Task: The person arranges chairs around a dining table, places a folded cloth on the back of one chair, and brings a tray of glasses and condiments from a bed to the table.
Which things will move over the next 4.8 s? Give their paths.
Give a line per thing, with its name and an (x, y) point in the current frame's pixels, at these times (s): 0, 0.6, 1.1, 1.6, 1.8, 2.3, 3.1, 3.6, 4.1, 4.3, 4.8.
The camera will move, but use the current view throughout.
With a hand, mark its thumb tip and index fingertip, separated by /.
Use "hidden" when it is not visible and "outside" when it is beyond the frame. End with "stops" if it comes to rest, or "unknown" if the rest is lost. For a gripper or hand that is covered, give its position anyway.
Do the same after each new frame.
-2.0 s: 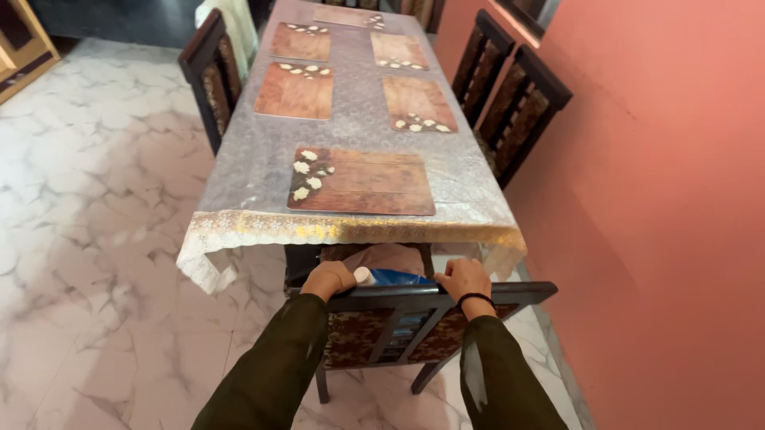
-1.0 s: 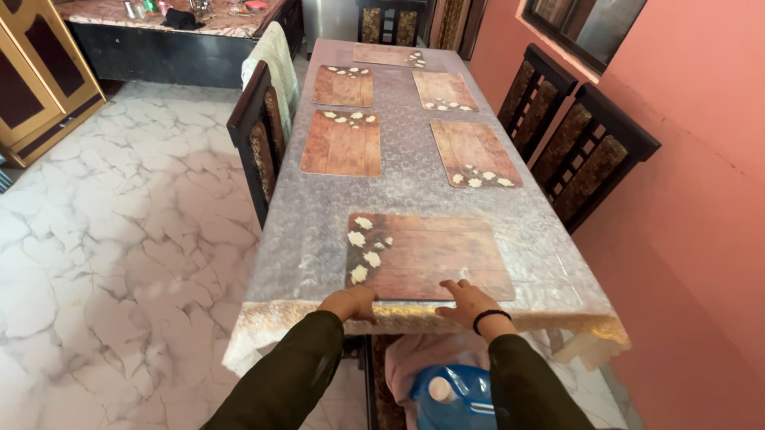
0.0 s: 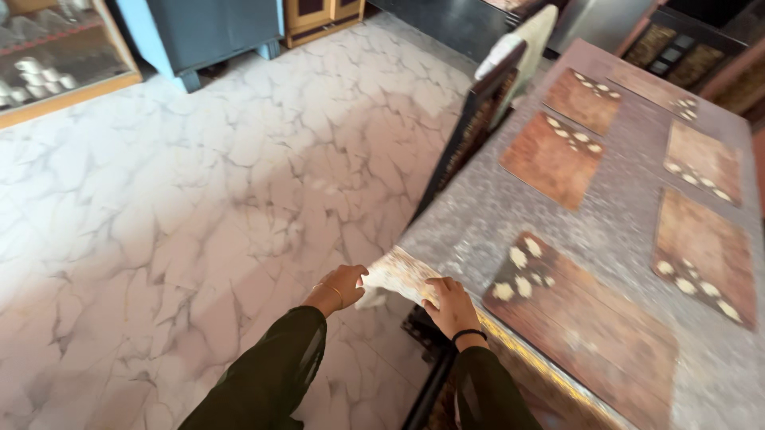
left hand: (359, 288)/(365, 272) (275, 197)/(286, 192) (289, 137)/(301, 137) (308, 79)/(318, 68) (304, 69)/(306, 54) (337, 34)/(343, 26) outside outside outside outside outside
right hand: (424, 301)/(429, 282) (337, 220)/(341, 204) (342, 162)/(347, 146) (355, 91)/(359, 77) (358, 72)/(362, 58) (389, 44)/(397, 34) (436, 3)/(439, 0) (464, 6)/(469, 5) outside outside outside

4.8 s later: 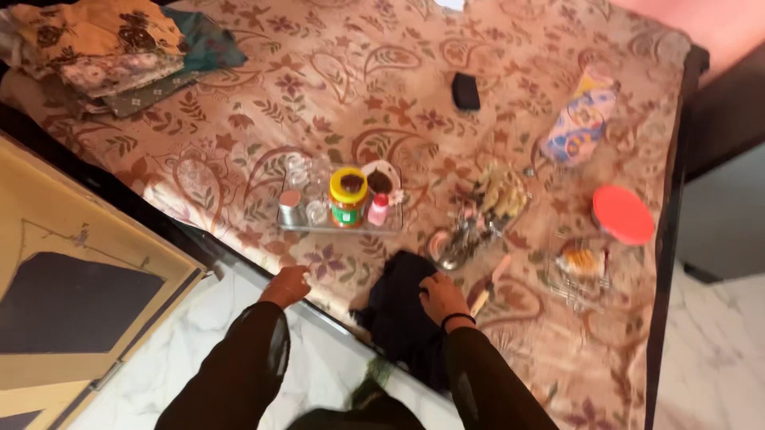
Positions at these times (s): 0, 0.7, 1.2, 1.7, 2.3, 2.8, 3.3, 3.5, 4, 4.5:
clear tray of glasses and condiments: (341, 201) (341, 201) (402, 214) (408, 222) (410, 225) (405, 238) (378, 241) (379, 242) (389, 284) outside
left hand: (309, 274)/(310, 260) (328, 215)/(318, 211) (371, 218)/(354, 240) (367, 217)/(362, 235) (373, 219)/(364, 233) (371, 235)/(356, 235) (343, 227)/(331, 234) (348, 220)/(332, 226) (391, 234)/(380, 234) (424, 407)/(412, 381)
right hand: (422, 294)/(422, 286) (432, 234)/(438, 231) (468, 242)/(469, 251) (448, 241)/(454, 250) (454, 243)/(456, 251) (460, 257)/(462, 255) (443, 256)/(446, 257) (449, 267)/(450, 266) (446, 370)/(451, 369) outside

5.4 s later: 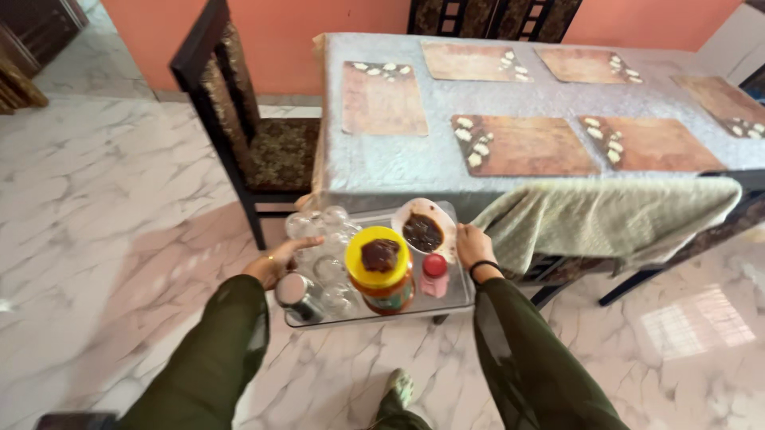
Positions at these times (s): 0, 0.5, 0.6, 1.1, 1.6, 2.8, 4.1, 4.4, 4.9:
clear tray of glasses and condiments: (377, 266) (396, 182) (401, 171) (425, 141) (432, 136) (438, 129) stops
dark wooden chair with floral upholstery: (562, 272) (562, 272) (562, 272) (562, 272) (562, 272) (562, 272) (562, 272) (517, 274) (533, 275)
pale green dotted cloth: (598, 217) (598, 217) (598, 217) (598, 217) (598, 217) (598, 217) (598, 217) (569, 242) (589, 236)
left hand: (320, 242)/(302, 261) (345, 172)/(325, 190) (353, 166)/(327, 184) (393, 131)/(380, 144) (393, 117)/(393, 140) (371, 131)/(370, 149) (471, 117)/(469, 107) (512, 179)/(509, 171) (552, 238)/(548, 220)
right hand: (458, 226)/(457, 231) (457, 163)/(455, 169) (462, 158)/(460, 166) (484, 158)/(486, 163) (484, 151)/(485, 156) (487, 146)/(488, 155) (523, 184)/(532, 185) (566, 208)/(576, 207) (567, 208)/(578, 220)

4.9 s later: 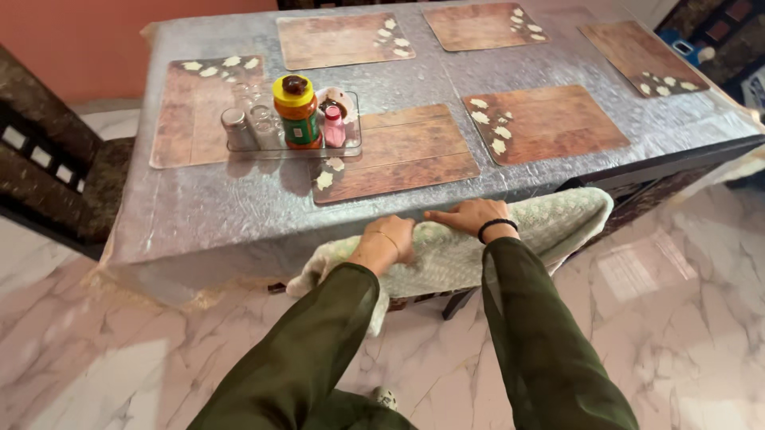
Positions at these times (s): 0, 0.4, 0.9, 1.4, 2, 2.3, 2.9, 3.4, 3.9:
dark wooden chair with floral upholstery: (436, 281) (461, 314) (465, 381) (500, 425) outside outside outside outside outside
pale green dotted cloth: (452, 251) (465, 269) (481, 349) (492, 399) outside outside outside outside outside
left hand: (412, 256)/(413, 232) (423, 293)/(424, 272) (430, 403)/(430, 384) outside outside outside outside outside outside
right hand: (428, 217)/(454, 224) (449, 264)/(463, 255) (556, 371)/(520, 339) (574, 420)/(540, 399) outside outside outside outside outside

